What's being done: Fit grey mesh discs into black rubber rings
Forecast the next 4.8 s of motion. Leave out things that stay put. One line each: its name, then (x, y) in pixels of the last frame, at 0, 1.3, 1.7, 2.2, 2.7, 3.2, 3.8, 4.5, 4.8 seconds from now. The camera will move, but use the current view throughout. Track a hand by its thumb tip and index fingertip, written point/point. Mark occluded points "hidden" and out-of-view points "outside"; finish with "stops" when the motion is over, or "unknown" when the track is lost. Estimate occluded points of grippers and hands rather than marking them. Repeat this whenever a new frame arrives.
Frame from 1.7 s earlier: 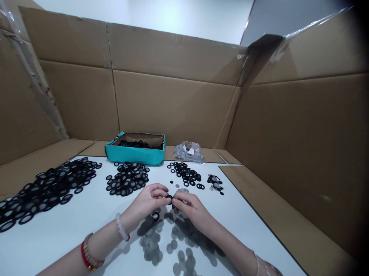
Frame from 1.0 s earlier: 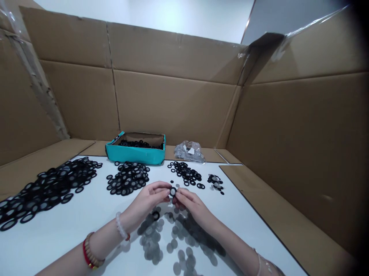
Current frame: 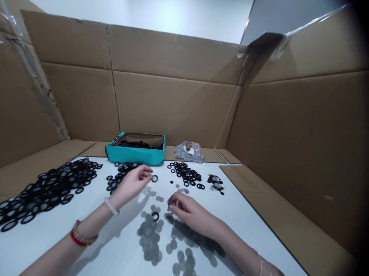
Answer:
black rubber ring: hidden hidden hidden hidden (180, 166) (177, 184) (176, 186) (177, 189) (177, 191)
grey mesh disc: hidden hidden hidden (173, 216) (173, 202) (178, 186) (176, 187) hidden hidden
left hand: (153, 176)/(153, 174) (179, 168)/(179, 165) (180, 167)/(180, 164) (181, 166)/(180, 162) (181, 169)/(181, 167) (179, 190)/(180, 186) (177, 185)/(175, 181) (179, 190)/(178, 191) (175, 191)/(176, 194)
right hand: (171, 206)/(170, 209) (169, 232)/(167, 224) (174, 227)/(168, 224) (177, 216)/(173, 218) (177, 204)/(171, 206) (178, 186)/(178, 187) (176, 191)/(183, 197) (180, 194)/(184, 200) (180, 194)/(184, 201)

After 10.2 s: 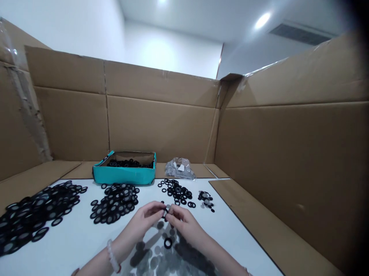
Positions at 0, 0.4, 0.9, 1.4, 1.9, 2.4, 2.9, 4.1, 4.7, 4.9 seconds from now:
black rubber ring: (165, 214) (165, 215) (165, 212) (164, 218) (164, 215) (163, 214) (163, 216) (163, 214) (165, 225) (166, 224)
left hand: (167, 212)/(166, 210) (166, 216)/(166, 208) (167, 217)/(165, 207) (166, 215)/(164, 207) (166, 216)/(164, 208) (164, 216)/(163, 206) (166, 218)/(164, 209) (166, 214)/(163, 208) (164, 228)/(163, 216) (168, 227)/(162, 214)
right hand: (165, 215)/(173, 223) (167, 213)/(171, 219) (166, 213)/(168, 214) (165, 215)/(168, 218) (165, 214)/(168, 219) (165, 216)/(172, 225) (165, 219)/(171, 228) (165, 218)/(170, 225) (166, 219)/(172, 233) (165, 216)/(175, 231)

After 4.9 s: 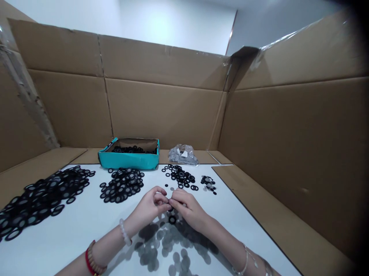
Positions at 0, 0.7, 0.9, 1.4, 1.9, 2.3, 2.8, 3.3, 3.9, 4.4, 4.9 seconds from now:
black rubber ring: (170, 205) (169, 200) (171, 199) (170, 199) (131, 172) hidden hidden hidden hidden hidden hidden
black rubber ring: (168, 175) (168, 175) (168, 175) (168, 175) (168, 175) (168, 177) (168, 180) (164, 201) (163, 199) (163, 201) (162, 207)
left hand: (172, 206)/(166, 195) (171, 196)/(172, 196) (173, 196)/(169, 189) (174, 200)/(170, 194) (134, 171)/(135, 170) (170, 176)/(168, 176) (165, 178)/(166, 184) (166, 200)/(167, 206) (167, 202)/(167, 203) (163, 202)/(166, 206) (163, 210)/(166, 214)
right hand: (169, 198)/(179, 210) (172, 194)/(175, 205) (173, 194)/(178, 205) (172, 193)/(179, 206) (165, 243)/(158, 228) (169, 229)/(161, 232) (170, 214)/(163, 212) (167, 198)/(169, 197) (165, 202)/(168, 201) (167, 204)/(167, 207) (165, 211)/(173, 218)

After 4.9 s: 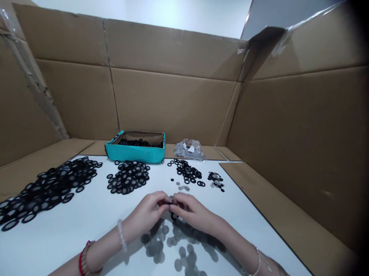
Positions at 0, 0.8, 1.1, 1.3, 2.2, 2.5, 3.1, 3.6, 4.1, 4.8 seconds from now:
black rubber ring: (170, 203) (171, 198) (171, 199) (171, 195) (170, 195) (170, 198) (171, 198) (170, 198) (166, 191) (169, 196)
left hand: (169, 204)/(172, 209) (173, 198)/(174, 197) (169, 198)/(172, 203) (173, 195)/(173, 199) (171, 195)/(172, 200) (168, 197)/(171, 200) (169, 197)/(170, 199) (172, 198)/(171, 202) (165, 191)/(168, 192) (171, 195)/(167, 186)
right hand: (171, 206)/(180, 213) (173, 203)/(180, 209) (172, 202)/(182, 211) (173, 199)/(179, 207) (172, 198)/(178, 208) (172, 201)/(182, 211) (172, 202)/(182, 210) (171, 198)/(178, 208) (172, 196)/(176, 205) (172, 196)/(178, 203)

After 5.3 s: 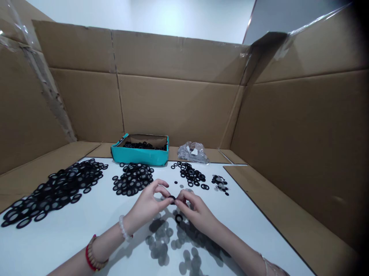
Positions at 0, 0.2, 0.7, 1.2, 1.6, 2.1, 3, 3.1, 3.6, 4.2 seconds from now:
black rubber ring: (173, 199) (173, 200) (175, 201) (175, 202) (155, 180) hidden hidden hidden hidden hidden
grey mesh disc: (173, 200) (173, 201) (175, 201) (175, 203) (155, 180) hidden hidden hidden hidden hidden
black rubber ring: hidden hidden hidden hidden hidden hidden (181, 184) (174, 195) (174, 197) (170, 195)
left hand: (172, 198)/(170, 190) (173, 200)/(172, 192) (175, 201)/(175, 193) (176, 203)/(174, 198) (156, 179)/(156, 179) (183, 179)/(183, 176) (180, 184)/(181, 180) (173, 196)/(175, 190) (177, 202)/(174, 197) (173, 195)/(172, 192)
right hand: (176, 200)/(181, 208) (177, 201)/(181, 208) (179, 201)/(181, 207) (176, 203)/(184, 212) (174, 217)/(173, 212) (181, 232)/(173, 232) (178, 204)/(176, 198) (179, 197)/(178, 194) (177, 198)/(180, 196) (177, 206)/(176, 206)

